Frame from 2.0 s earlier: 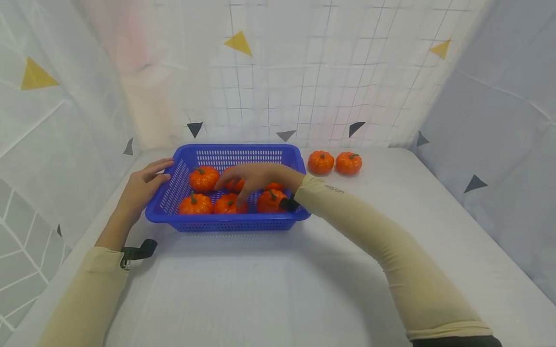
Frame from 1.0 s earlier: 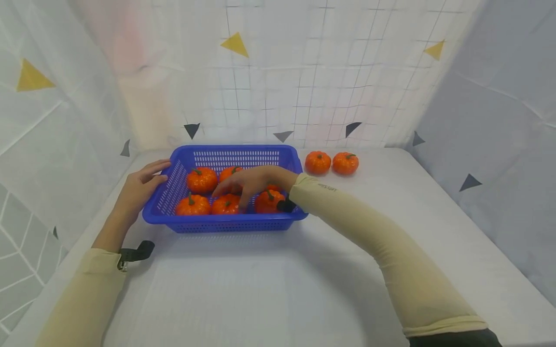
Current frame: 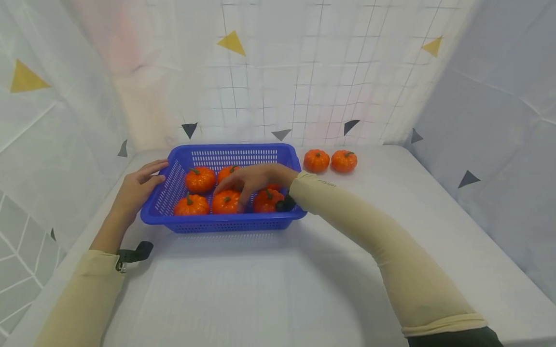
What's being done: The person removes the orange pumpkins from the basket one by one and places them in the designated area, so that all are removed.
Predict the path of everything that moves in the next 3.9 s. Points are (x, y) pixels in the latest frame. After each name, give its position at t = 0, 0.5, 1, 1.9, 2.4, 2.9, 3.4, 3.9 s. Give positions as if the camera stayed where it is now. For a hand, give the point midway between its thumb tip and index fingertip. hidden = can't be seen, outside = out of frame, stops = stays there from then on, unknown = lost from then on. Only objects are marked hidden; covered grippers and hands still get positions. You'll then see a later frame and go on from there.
small orange pumpkin: (227, 202) (227, 200) (226, 198) (230, 185) (235, 179) (242, 172) (252, 167) hidden
right hand: (231, 203) (231, 199) (229, 195) (232, 179) (239, 173) (246, 166) (255, 162) unknown

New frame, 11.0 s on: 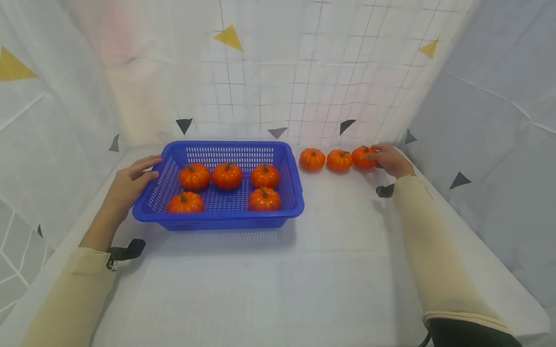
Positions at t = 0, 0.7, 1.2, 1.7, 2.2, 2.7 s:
right hand: (373, 154) (372, 155) (375, 147) (371, 134) (366, 130) unknown

